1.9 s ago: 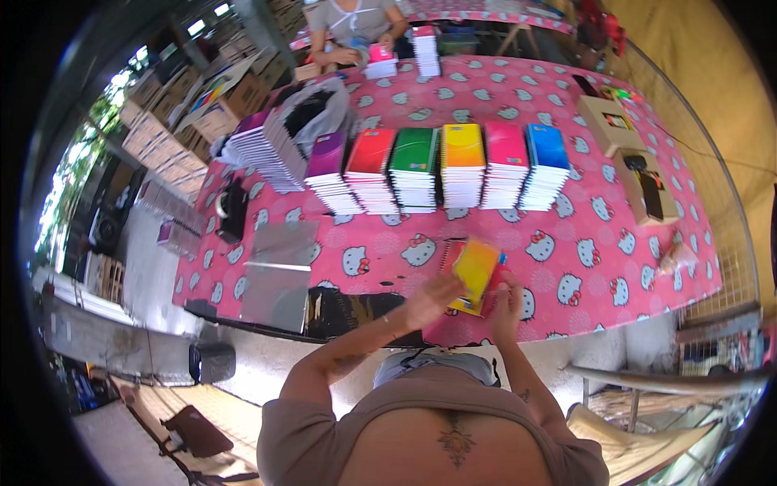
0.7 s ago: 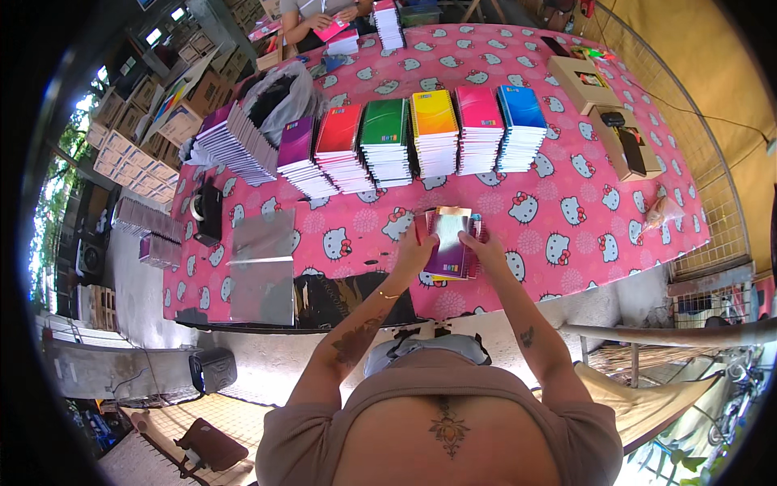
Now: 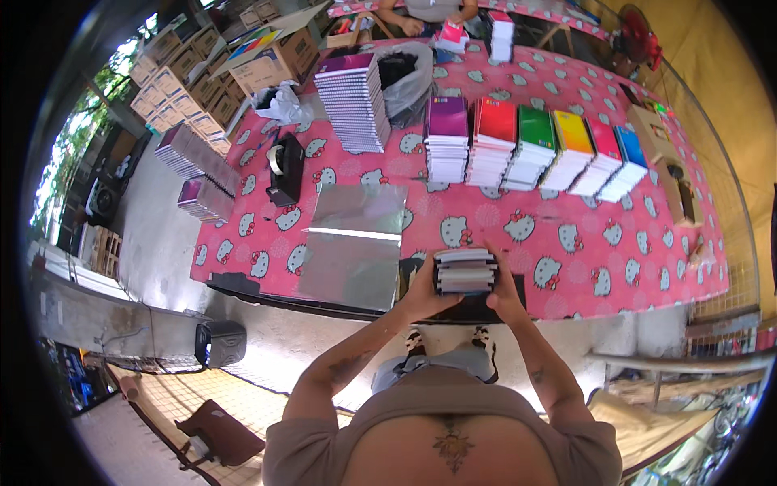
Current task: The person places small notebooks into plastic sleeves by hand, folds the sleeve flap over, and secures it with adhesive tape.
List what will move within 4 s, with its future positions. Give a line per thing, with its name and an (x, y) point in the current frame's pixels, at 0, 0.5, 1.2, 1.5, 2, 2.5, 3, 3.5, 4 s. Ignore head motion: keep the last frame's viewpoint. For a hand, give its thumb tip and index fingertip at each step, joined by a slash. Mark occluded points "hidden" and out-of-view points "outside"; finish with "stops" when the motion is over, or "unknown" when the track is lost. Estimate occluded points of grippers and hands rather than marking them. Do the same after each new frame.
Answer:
stack of small spiral notebooks: (465, 272) (456, 276) (407, 265) (348, 237) (351, 235) stops
clear plastic sleeve: (353, 244) (353, 244) (353, 244) (353, 244) (353, 244) (350, 245) (350, 245) (350, 245) (354, 222)
left hand: (461, 297)/(453, 255) (444, 301)/(438, 253) (403, 262)/(377, 245) (337, 220)/(330, 230) (333, 218)/(330, 226) (323, 281)/(323, 277) (323, 284)/(326, 275) (311, 266)/(313, 265) (318, 226)/(321, 232)
right hand: (490, 301)/(487, 240) (443, 297)/(469, 259) (424, 277)/(438, 235) (386, 262)/(381, 220) (380, 237)/(388, 234) (379, 295)/(372, 287) (373, 286)/(375, 273) (375, 294)/(381, 287) (394, 236)/(394, 236)

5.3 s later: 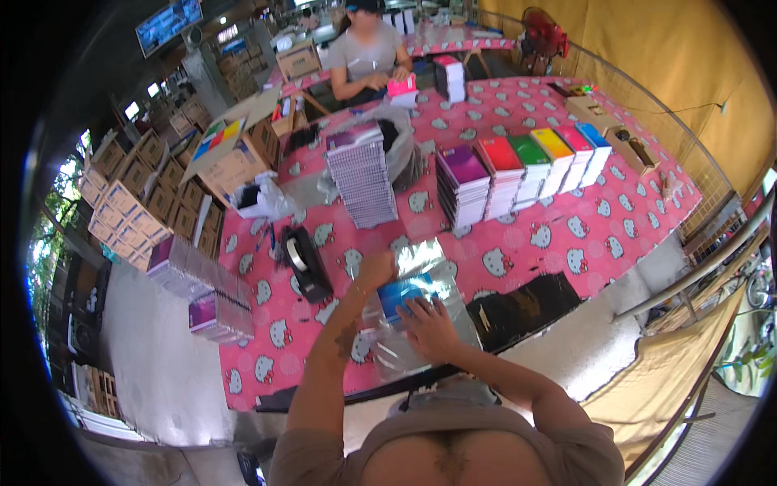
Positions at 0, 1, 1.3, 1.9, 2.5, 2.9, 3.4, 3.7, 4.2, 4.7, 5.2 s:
clear plastic sleeve: (413, 286) (404, 298) (407, 297) (404, 299) (405, 298) (406, 296) (407, 301) (410, 299) (406, 302) (391, 307) (404, 299)
left hand: (394, 268)/(390, 265) (404, 308)/(406, 293) (407, 310)/(408, 293) (307, 295)/(298, 291) (310, 302)/(311, 307) (407, 302)/(392, 314) (409, 316)/(405, 304) (382, 312)/(376, 300) (306, 295)/(311, 294) (378, 309)/(379, 297) (395, 284)/(399, 277)
right hand: (410, 334)/(401, 310) (430, 297)/(426, 269) (459, 254)/(459, 236) (427, 317)/(417, 298) (426, 315)/(418, 299) (425, 320)/(417, 303) (403, 249)/(399, 263) (423, 269)/(406, 264) (407, 307)/(397, 294) (396, 320)/(386, 301) (428, 315)/(409, 296)

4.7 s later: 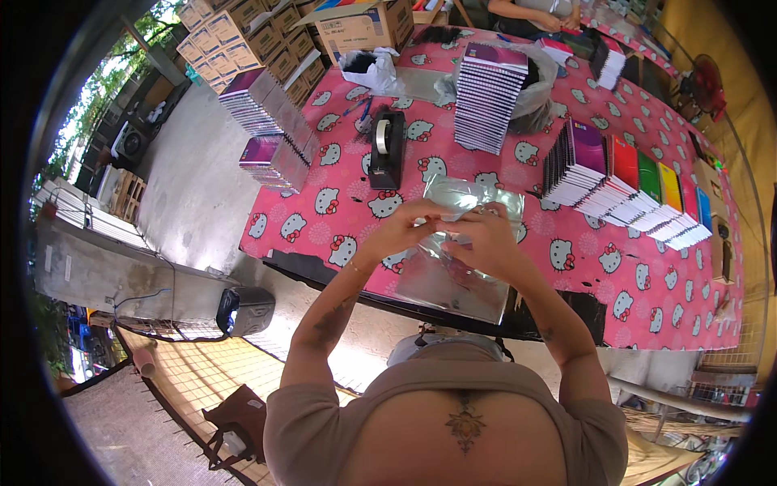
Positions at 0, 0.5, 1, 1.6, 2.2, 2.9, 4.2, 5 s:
stack of small spiral notebooks: (455, 241) (468, 240) (471, 237) (471, 247) (467, 243) (472, 243) (481, 247) (469, 264)
clear plastic sleeve: (453, 236) (467, 235) (471, 231) (471, 241) (467, 238) (473, 238) (481, 239) (469, 259)
left hand: (438, 230)/(447, 220) (467, 216)/(475, 212) (464, 225)/(463, 204) (459, 236)/(463, 218) (375, 163)/(375, 169) (476, 221)/(468, 207) (445, 209)/(443, 193) (395, 187)/(395, 180)
right hand: (449, 250)/(450, 227) (477, 263)/(472, 235) (479, 220)/(471, 201) (478, 238)/(477, 215) (477, 221)/(483, 204) (482, 223)/(488, 204) (500, 232)/(505, 214) (461, 251)/(472, 234)

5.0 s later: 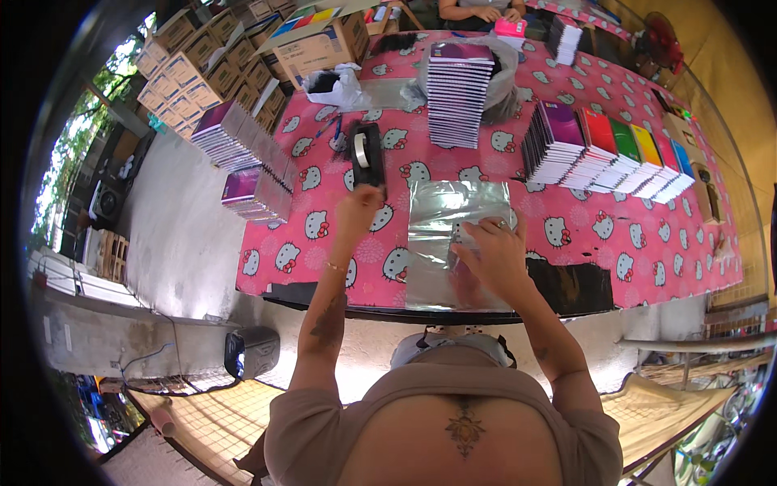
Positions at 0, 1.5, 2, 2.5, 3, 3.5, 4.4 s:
stack of small spiral notebooks: (471, 258) (484, 250) (484, 246) (470, 245) (479, 239) (478, 245) (224, 188)
clear plastic sleeve: (470, 253) (477, 246) (478, 242) (464, 242) (472, 237) (472, 242) (230, 188)
left hand: (379, 198)/(378, 192) (467, 254)/(476, 233) (472, 232)/(467, 224) (353, 182)/(339, 182) (347, 198)/(344, 198) (473, 227)/(459, 215) (216, 185)/(227, 200)
right hand: (461, 247)/(467, 228) (484, 253)/(477, 226) (481, 235)/(485, 207) (472, 237)/(475, 217) (479, 232)/(481, 213) (478, 237)/(482, 216) (504, 237)/(506, 219)

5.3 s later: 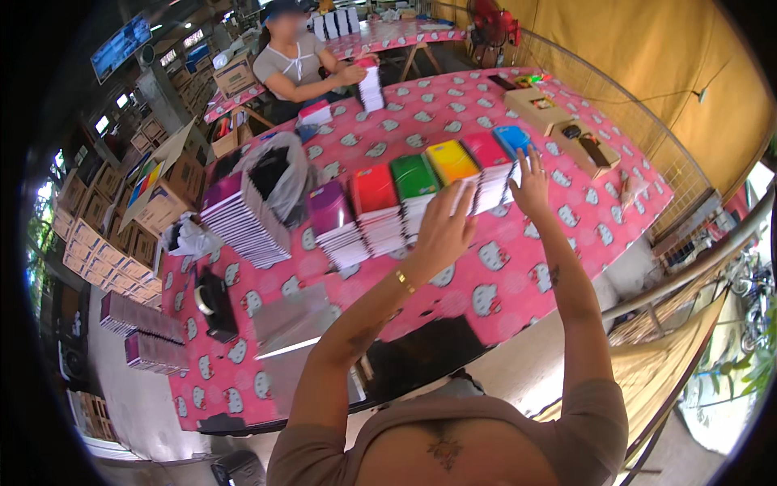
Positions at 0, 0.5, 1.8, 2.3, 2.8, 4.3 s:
blue spiral notebook: (515, 142) (501, 257) (498, 269) (498, 269) (498, 269) hidden
pink spiral notebook: (486, 149) (494, 197) (494, 260) (494, 260) (494, 260) hidden
green spiral notebook: (413, 176) (413, 176) (478, 258) (501, 315) (505, 334) (504, 277)
red spiral notebook: (373, 190) (373, 190) (456, 269) (446, 298) (467, 289) (488, 273)
left hand: (476, 218)/(471, 183) (491, 226)/(499, 208) (439, 235)/(431, 251) (430, 259)/(415, 278) (459, 250)/(443, 267) (488, 303)/(482, 271)
right hand: (512, 180)/(520, 147) (506, 281)/(501, 268) (494, 234)/(490, 235) (507, 282)/(513, 267) (515, 331)/(506, 319) (501, 235)/(501, 215)

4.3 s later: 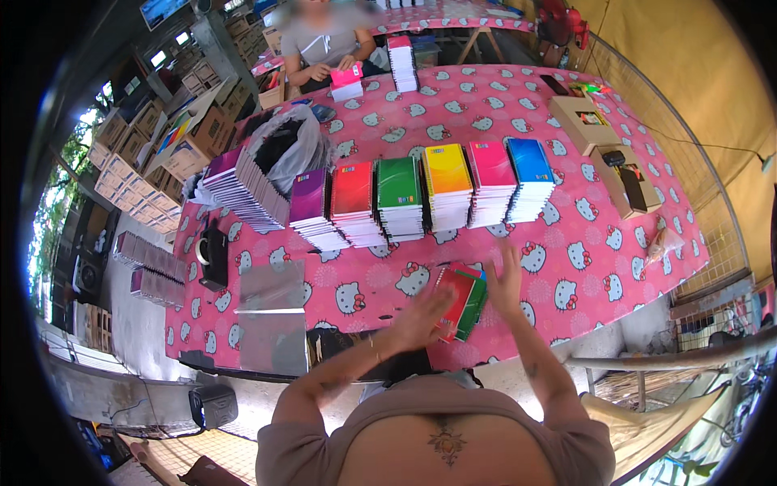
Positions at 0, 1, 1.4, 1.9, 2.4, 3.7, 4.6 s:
green spiral notebook: (472, 306) (472, 306) (472, 306) (472, 306) (472, 306) (468, 322) hidden
red spiral notebook: (450, 303) (459, 284) (459, 284) (459, 284) (459, 284) hidden hidden
yellow spiral notebook: (447, 170) (447, 170) (447, 170) (447, 170) (447, 170) (435, 329) hidden
yellow spiral notebook: hidden (464, 238) (454, 250) (469, 238) (450, 177) stops
stack of notebooks with purple cover: hidden hidden hidden hidden hidden (448, 300) (276, 335)
left hand: (452, 328)/(455, 293) (452, 252)/(446, 242) (447, 260)/(438, 237) (449, 239)/(448, 225) (414, 162)/(392, 145) (437, 292)/(433, 282) (286, 352)/(269, 321)
right hand: (489, 261)/(496, 240) (477, 244)/(485, 226) (465, 257)/(467, 251) (497, 231)/(479, 227) (529, 235)/(522, 225) (483, 296)/(489, 294) (277, 353)/(286, 309)

